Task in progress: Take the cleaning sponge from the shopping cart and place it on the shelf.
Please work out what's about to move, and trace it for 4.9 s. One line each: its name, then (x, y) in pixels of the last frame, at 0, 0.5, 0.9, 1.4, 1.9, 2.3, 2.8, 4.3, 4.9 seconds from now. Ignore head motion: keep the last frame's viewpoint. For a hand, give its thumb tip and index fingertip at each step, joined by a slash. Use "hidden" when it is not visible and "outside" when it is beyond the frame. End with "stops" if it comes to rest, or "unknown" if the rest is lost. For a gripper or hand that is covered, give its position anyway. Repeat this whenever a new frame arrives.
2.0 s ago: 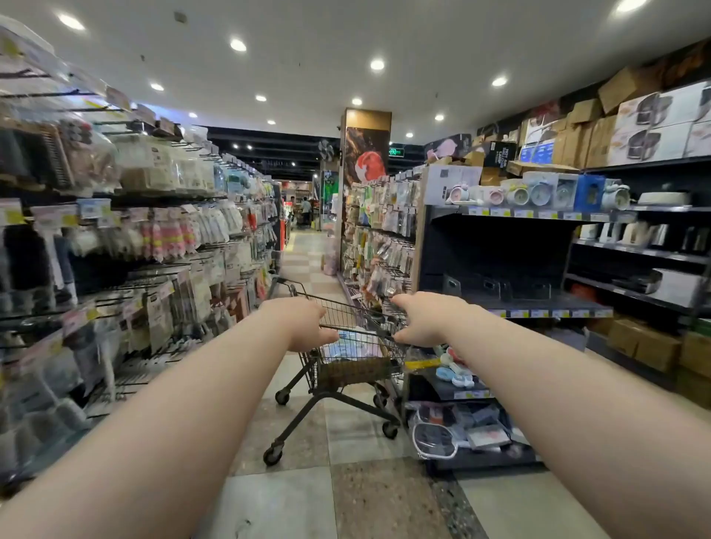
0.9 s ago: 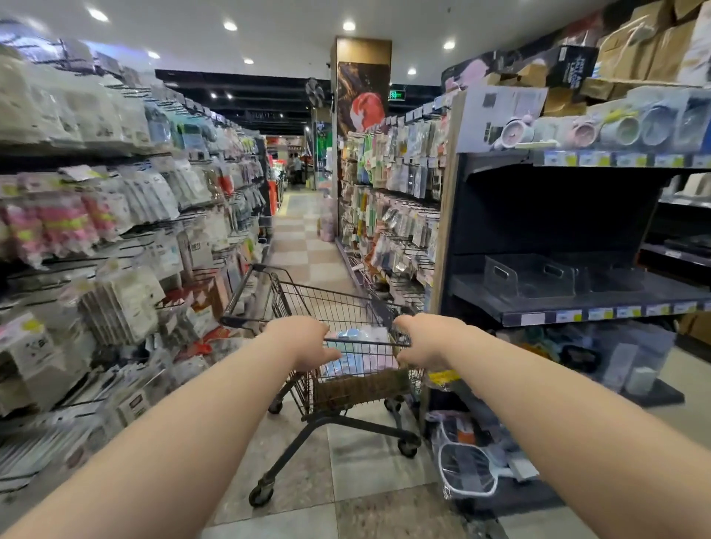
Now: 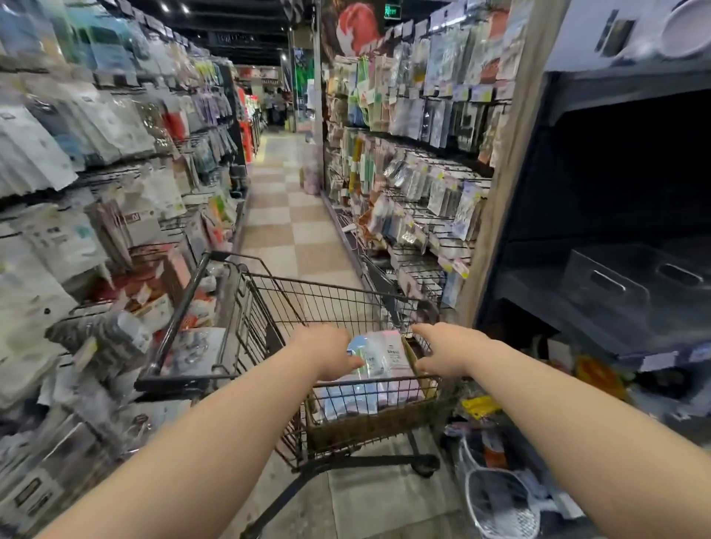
blue pack of green sponges: (350, 381) (350, 381) (350, 381) (350, 381) (346, 386) (348, 385) (352, 338) outside outside
white pack of purple and gold sponges: (392, 368) (392, 368) (392, 368) (392, 368) (394, 371) (385, 375) (390, 319) outside outside
left hand: (364, 357)/(347, 337) (362, 327)/(346, 321) (360, 336)/(347, 336) (352, 360)/(338, 350) (345, 379)/(329, 374) (348, 379)/(337, 380) (351, 333)/(340, 332) outside outside
right hand: (415, 358)/(409, 322) (404, 323)/(396, 304) (403, 326)/(401, 320) (396, 346)/(393, 345) (398, 365)/(406, 363) (392, 373)/(400, 371) (399, 320)/(404, 316) outside outside

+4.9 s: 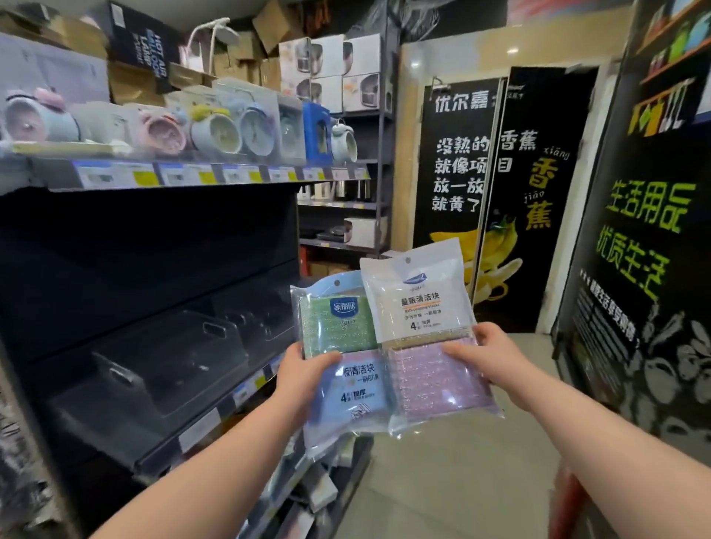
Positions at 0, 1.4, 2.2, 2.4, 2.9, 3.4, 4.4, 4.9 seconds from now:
blue pack of green sponges: (342, 360) (352, 256) (306, 256) (294, 257) (289, 262) (287, 240) (310, 240) (322, 239)
white pack of purple and gold sponges: (424, 337) (382, 248) (326, 253) (314, 258) (301, 270) (301, 278) (333, 262) (333, 262)
left hand: (337, 357)/(323, 347) (346, 258)/(336, 259) (304, 261)/(293, 259) (295, 266)/(283, 263) (289, 277)/(283, 272) (292, 273)/(276, 271) (303, 256)/(283, 244) (299, 284)/(273, 273)
right hand: (440, 350)/(456, 334) (390, 250)/(392, 246) (334, 254)/(334, 250) (322, 258)/(322, 254) (310, 273)/(309, 268) (310, 276)/(307, 276) (309, 251)/(294, 240) (303, 272)/(281, 261)

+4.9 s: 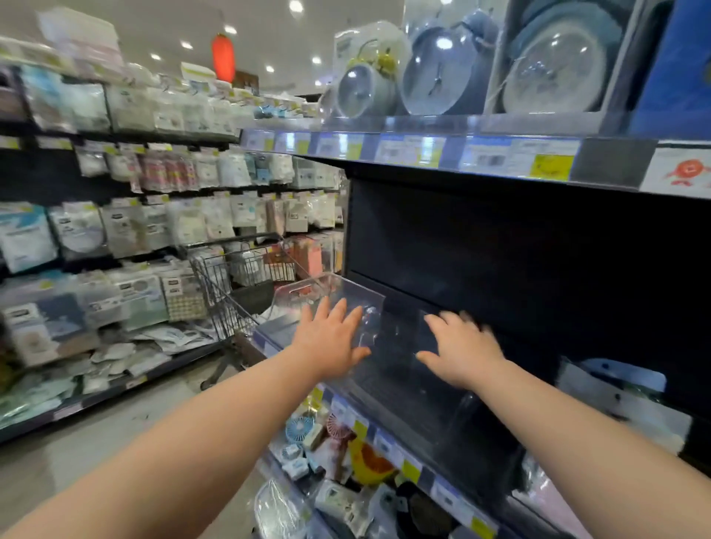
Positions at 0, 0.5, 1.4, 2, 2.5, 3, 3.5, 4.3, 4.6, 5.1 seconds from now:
white pack of purple sponges: (268, 324) (268, 324) (268, 324) (268, 324) (268, 324) (268, 324) (268, 323) (274, 327) (289, 303) (305, 275)
pale blue pack of purple sponges: hidden hidden hidden (279, 332) (279, 332) (279, 332) (280, 331) (291, 330) (303, 304) (307, 274)
left hand: (370, 343)/(359, 300) (168, 327)/(167, 291) (153, 271)/(151, 253) (202, 259)/(207, 247) (238, 267)/(246, 258) (265, 281)/(271, 275) (269, 304)/(273, 303) (271, 306)/(272, 306) (284, 282)/(286, 283) (294, 258)/(299, 256)
right hand: (414, 348)/(425, 311) (213, 322)/(235, 295) (189, 274)/(203, 261) (233, 264)/(248, 258) (259, 275)/(274, 270) (285, 290)/(297, 288) (287, 317)/(299, 320) (289, 316)/(298, 321) (297, 295)/(304, 297) (300, 267)/(309, 272)

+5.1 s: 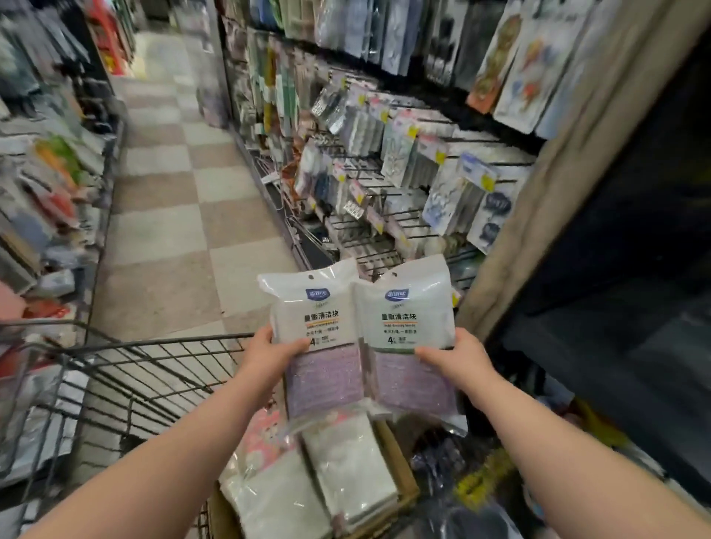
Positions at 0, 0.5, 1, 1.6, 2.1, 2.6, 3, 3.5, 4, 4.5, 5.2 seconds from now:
white pack of purple sponges: (319, 346) (613, 430) outside outside outside outside outside outside outside outside outside
pale blue pack of purple sponges: (408, 345) outside hidden outside outside outside outside outside outside outside outside
left hand: (310, 344)/(297, 328) (663, 456)/(623, 415) outside outside outside outside outside outside outside outside outside
right hand: (415, 349)/(428, 336) outside unknown

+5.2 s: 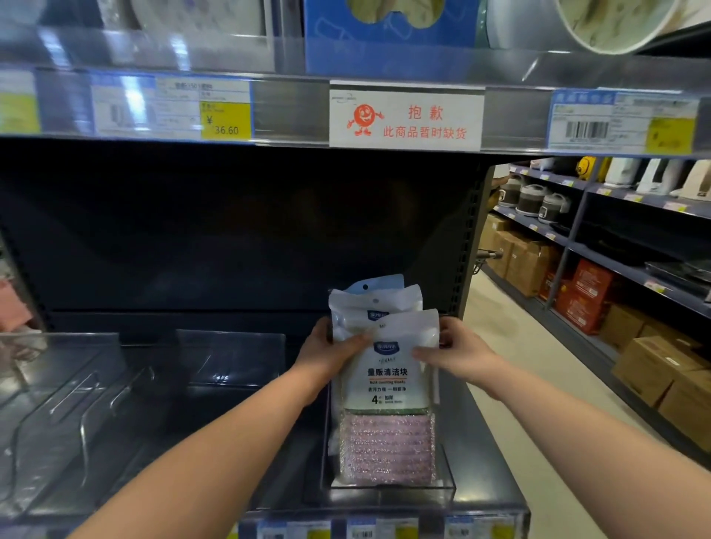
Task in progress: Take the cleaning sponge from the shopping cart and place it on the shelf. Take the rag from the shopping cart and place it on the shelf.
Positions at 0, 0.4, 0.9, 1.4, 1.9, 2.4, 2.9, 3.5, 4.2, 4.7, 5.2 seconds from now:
pale blue pack of purple sponges: (387, 402) (373, 396) stops
left hand: (371, 337)/(350, 321) (368, 340)/(338, 290) (285, 340)/(254, 281) outside outside outside outside outside outside outside outside
right hand: (408, 353)/(430, 323) (375, 313)/(376, 273) (311, 318)/(305, 276) (76, 392)/(80, 334) outside outside outside outside outside outside/(14, 401) (17, 439)/(58, 427)

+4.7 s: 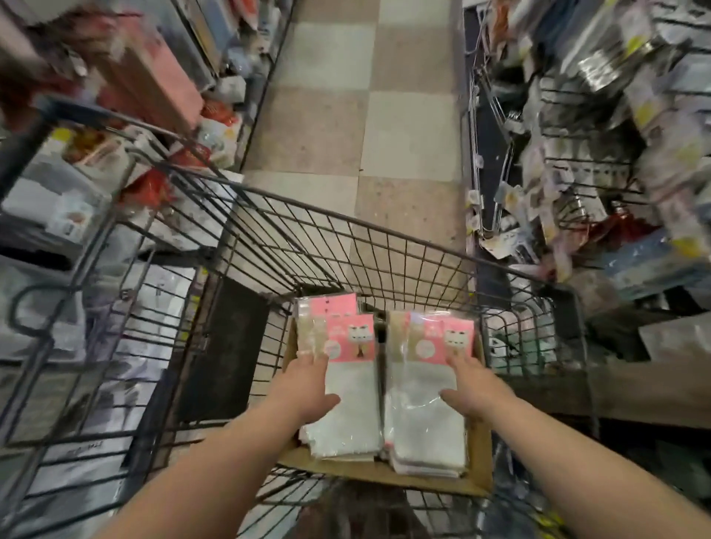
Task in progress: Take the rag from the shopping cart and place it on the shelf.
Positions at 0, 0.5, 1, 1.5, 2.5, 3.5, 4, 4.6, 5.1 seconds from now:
white rag in pink-topped pack: (344, 386) (347, 386) (348, 385) (340, 369) outside hidden hidden hidden hidden
white rag in pink-topped pack: (431, 391) (434, 392) (410, 388) (417, 372) hidden hidden hidden hidden hidden
left hand: (343, 395)/(329, 354) (339, 379)/(319, 357) (333, 379)/(329, 367) (328, 358)/(330, 338) outside unknown
right hand: (440, 390)/(441, 343) (440, 379)/(468, 355) (427, 381)/(441, 374) (432, 365)/(433, 348) unknown

